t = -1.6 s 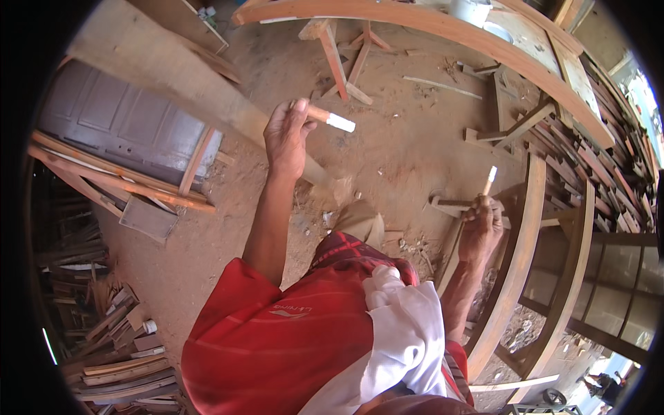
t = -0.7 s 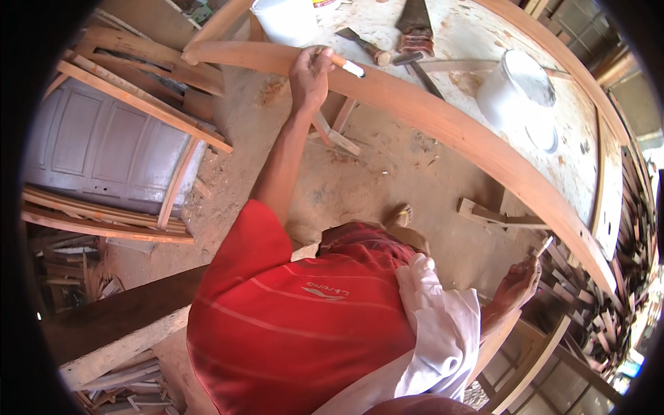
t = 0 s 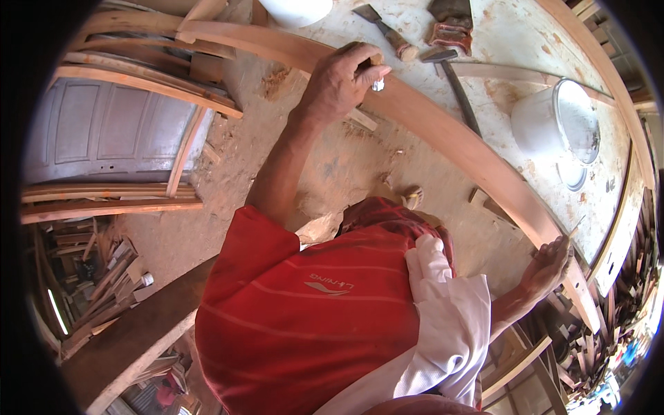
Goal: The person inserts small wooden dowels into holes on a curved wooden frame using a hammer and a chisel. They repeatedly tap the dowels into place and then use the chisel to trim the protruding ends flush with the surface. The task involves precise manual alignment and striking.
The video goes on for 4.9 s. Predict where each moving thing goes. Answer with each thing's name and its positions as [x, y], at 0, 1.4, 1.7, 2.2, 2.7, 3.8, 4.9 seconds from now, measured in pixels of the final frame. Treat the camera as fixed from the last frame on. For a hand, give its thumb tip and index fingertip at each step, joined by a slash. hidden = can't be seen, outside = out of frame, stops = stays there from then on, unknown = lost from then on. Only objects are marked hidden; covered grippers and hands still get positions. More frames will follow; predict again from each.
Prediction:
wooden dowel with glue-coated tip: [376, 73] [409, 88] [410, 89] [375, 85] [376, 70] stops
thin wooden glue stick: [574, 230] [575, 285] [575, 286] [552, 239] [495, 161] [388, 93] [376, 100]
left hand: [387, 71]/[377, 58] [390, 77]/[383, 72] [393, 81]/[392, 76] [340, 97]/[336, 86] [337, 73]/[331, 60] [372, 70]/[381, 60] [380, 50]/[392, 57]
right hand: [567, 244]/[564, 237] [571, 297]/[574, 288] [570, 298]/[575, 288] [584, 303]/[586, 299] [506, 186]/[507, 175] [391, 118]/[394, 100] [366, 98]/[371, 95]

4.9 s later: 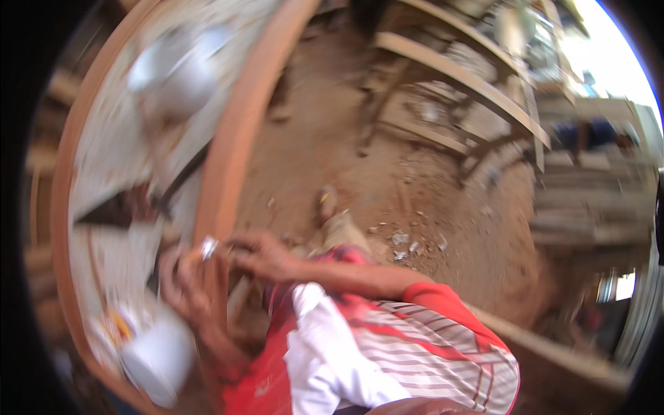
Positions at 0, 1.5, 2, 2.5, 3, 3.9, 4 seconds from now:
right hand: [227, 257]/[224, 253] [242, 251]/[243, 251] [242, 255]/[241, 253] [243, 252]/[244, 250] [238, 251]/[242, 250] [245, 257]/[249, 259] [246, 256]/[250, 257]

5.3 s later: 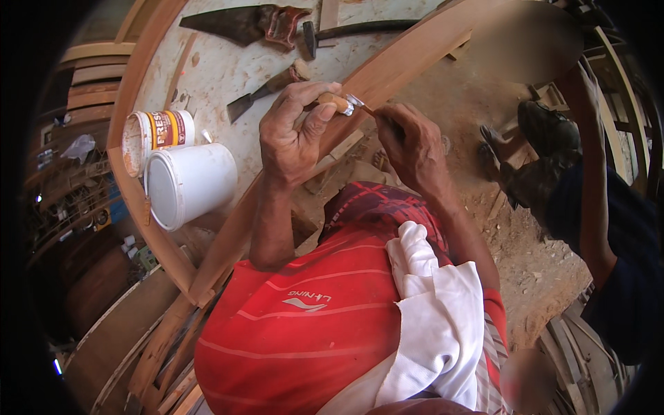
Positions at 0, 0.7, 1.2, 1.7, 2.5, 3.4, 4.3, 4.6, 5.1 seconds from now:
thin wooden glue stick: [364, 107] [362, 116] [350, 121] [376, 128] [369, 115] [463, 58] hidden outside hidden
left hand: [335, 104]/[331, 85] [334, 104]/[332, 87] [332, 101]/[334, 85] [309, 106]/[311, 88] [287, 131]/[288, 120] [282, 153]/[285, 138] [438, 21]/[432, 13] [443, 27]/[435, 17] [440, 29]/[434, 23]
right hand: [383, 123]/[382, 116] [367, 136]/[362, 137] [347, 133]/[344, 141] [381, 146]/[379, 151] [386, 108]/[390, 121] [486, 76]/[478, 78] unknown

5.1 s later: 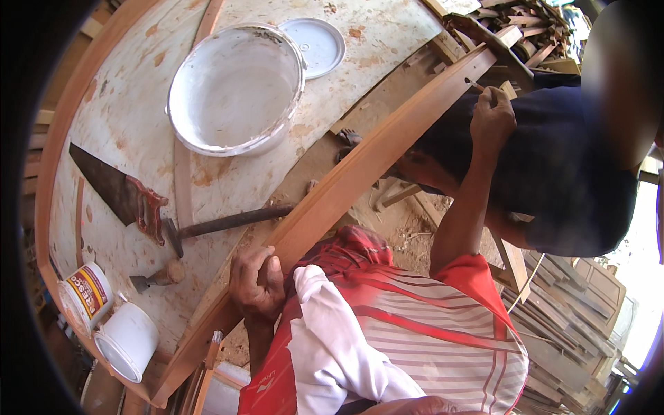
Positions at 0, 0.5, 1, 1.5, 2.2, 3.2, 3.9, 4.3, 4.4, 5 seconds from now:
thin wooden glue stick: [477, 87] [469, 81] [468, 82] [472, 81] [474, 76] [474, 81] [466, 95] [291, 210] [258, 235] [207, 248]
left hand: [275, 258]/[270, 250] [275, 257]/[270, 249] [276, 258]/[269, 250] [274, 257]/[267, 250] [271, 255]/[265, 249] [270, 251]/[264, 246] [268, 258]/[262, 251] [290, 302]/[283, 296] [293, 313]/[286, 308] [227, 349]/[214, 348]
right hand: [486, 89]/[488, 89] [473, 78]/[476, 80] [479, 83]/[480, 86] [482, 79]/[484, 78] [486, 68]/[489, 70] [479, 80]/[479, 77] [482, 96]/[482, 93] [333, 184]/[335, 179] [299, 205]/[299, 199] [238, 223]/[235, 213]

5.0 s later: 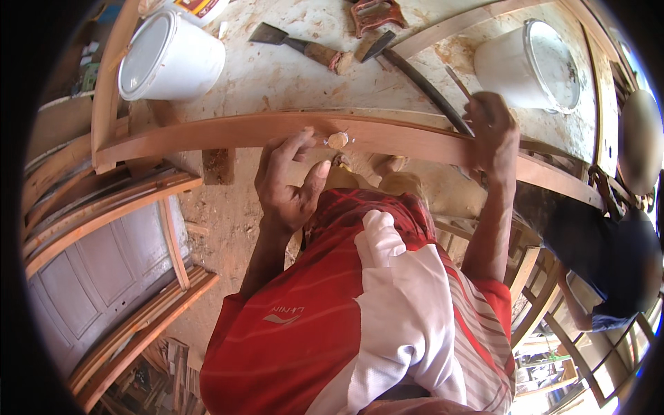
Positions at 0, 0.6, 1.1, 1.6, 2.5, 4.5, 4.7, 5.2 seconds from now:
wooden dowel with glue-coated tip: [337, 140] [334, 143] [360, 167] stops
thin wooden glue stick: [459, 83] [440, 59] [447, 57] [454, 56] stops
hammer with dark handle: [420, 82] [420, 82] [420, 67] [424, 155] [490, 280] [391, 88] [477, 103] [612, 143]
left hand: [323, 161]/[313, 144] [336, 145]/[332, 128] [325, 146]/[321, 123] [290, 111]/[287, 101] [286, 112]/[285, 104] [320, 130]/[335, 118] [330, 127]/[357, 110] [338, 125]/[365, 108]
right hand: [474, 103]/[473, 97] [452, 67]/[455, 63] [431, 82]/[439, 68] [457, 209]/[454, 177] [428, 265]/[435, 234] [435, 135]/[433, 124] [501, 145]/[489, 111] [559, 162]/[538, 114]

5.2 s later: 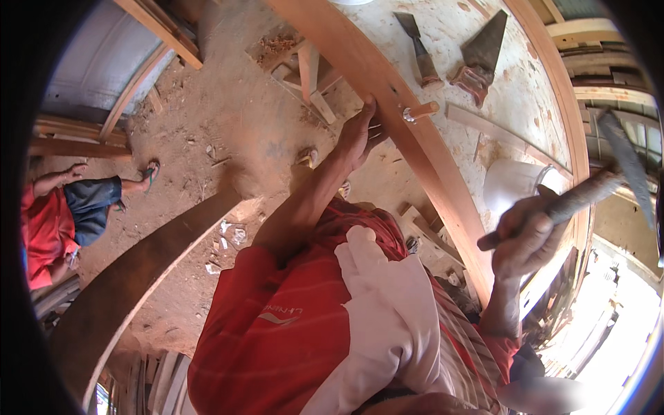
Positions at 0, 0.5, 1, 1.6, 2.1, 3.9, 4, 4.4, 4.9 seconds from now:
hammer with dark handle: [576, 197] [492, 153] [458, 146] [472, 148] [487, 165] [567, 194] [558, 184] [472, 109] [428, 135]
left hand: [369, 98]/[387, 112] [366, 95]/[386, 110] [362, 94]/[380, 112] [346, 97]/[362, 113] [339, 68]/[336, 72] [338, 60]/[337, 64] [338, 60]/[336, 64] [336, 60]/[337, 63] [332, 60]/[333, 61]
right hand: [530, 203]/[526, 175] [475, 188]/[482, 175] [472, 187]/[479, 175] [466, 175]/[468, 173] [471, 195]/[481, 172] [516, 211]/[513, 173] [516, 212]/[515, 175] [473, 137]/[476, 140] [439, 180]/[456, 168]

